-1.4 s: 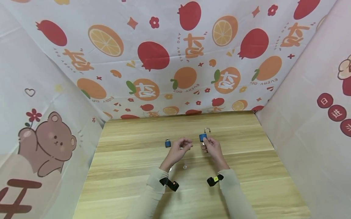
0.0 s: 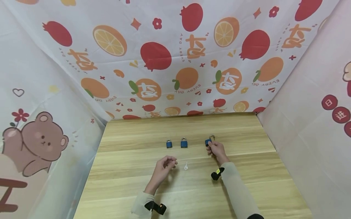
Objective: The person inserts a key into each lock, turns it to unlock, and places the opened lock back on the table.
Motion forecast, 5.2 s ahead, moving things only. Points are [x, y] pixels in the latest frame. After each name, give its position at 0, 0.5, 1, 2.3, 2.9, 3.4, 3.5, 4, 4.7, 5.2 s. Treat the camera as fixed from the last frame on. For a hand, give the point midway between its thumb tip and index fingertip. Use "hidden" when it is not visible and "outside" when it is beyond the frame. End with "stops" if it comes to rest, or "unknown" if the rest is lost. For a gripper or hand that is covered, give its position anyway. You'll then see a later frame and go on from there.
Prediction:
left hand: [166, 162] [163, 164] [162, 164] [174, 163] [177, 164] [177, 170] [177, 170] [176, 172] [178, 171] [178, 169]
right hand: [200, 145] [200, 146] [201, 146] [208, 135] [214, 135] [221, 136] [222, 136] [225, 137] stops

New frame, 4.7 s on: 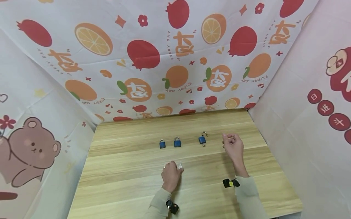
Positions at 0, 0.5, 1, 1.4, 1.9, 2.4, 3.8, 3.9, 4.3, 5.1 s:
small silver key: [180, 165] [180, 165] [181, 165] [182, 164] [182, 164] [182, 164] [182, 164] [182, 164] [181, 161] [173, 150]
left hand: [171, 171] [171, 169] [171, 166] [173, 166] [172, 166] [172, 167] [170, 168] [170, 168] [169, 165] [161, 153]
right hand: [216, 136] [217, 136] [216, 137] [215, 137] [214, 138] [214, 138] [212, 138] [212, 139] [212, 138] [202, 136]

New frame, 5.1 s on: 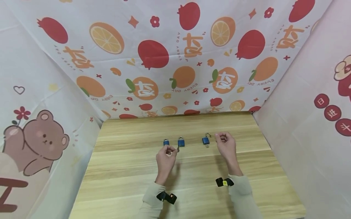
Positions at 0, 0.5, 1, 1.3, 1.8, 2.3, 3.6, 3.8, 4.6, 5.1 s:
small silver key: [178, 149] [176, 141] [179, 137] [180, 136] [182, 136] [183, 136] [183, 135] [183, 135] [189, 132] [190, 134]
left hand: [166, 151] [164, 145] [166, 142] [167, 141] [168, 140] [169, 139] [170, 139] [171, 139] [168, 137] [171, 138]
right hand: [207, 136] [196, 133] [188, 133] [184, 134] [181, 135] [178, 137] [174, 140] [175, 139] [180, 136] [182, 137]

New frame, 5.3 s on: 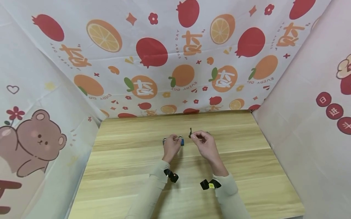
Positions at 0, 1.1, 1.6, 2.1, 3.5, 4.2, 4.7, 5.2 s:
blue padlock: [182, 142] [181, 141] [181, 141] [182, 140] [181, 136] [188, 129] [189, 126] [189, 126]
left hand: [170, 138] [171, 143] [171, 142] [171, 142] [171, 137] [177, 126] stops

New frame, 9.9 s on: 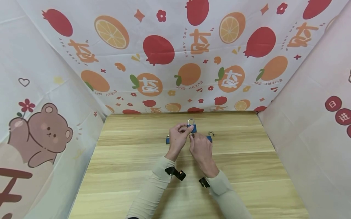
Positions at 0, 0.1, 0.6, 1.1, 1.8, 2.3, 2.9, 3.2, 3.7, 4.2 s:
blue padlock: [192, 128] [192, 128] [193, 129] [193, 128] [192, 128] [192, 129] [190, 130] [190, 130] [189, 132] [187, 135]
small silver key: [192, 135] [192, 135] [193, 135] [193, 135] [192, 137] [191, 138] [190, 138] [190, 139] [190, 141] [188, 143]

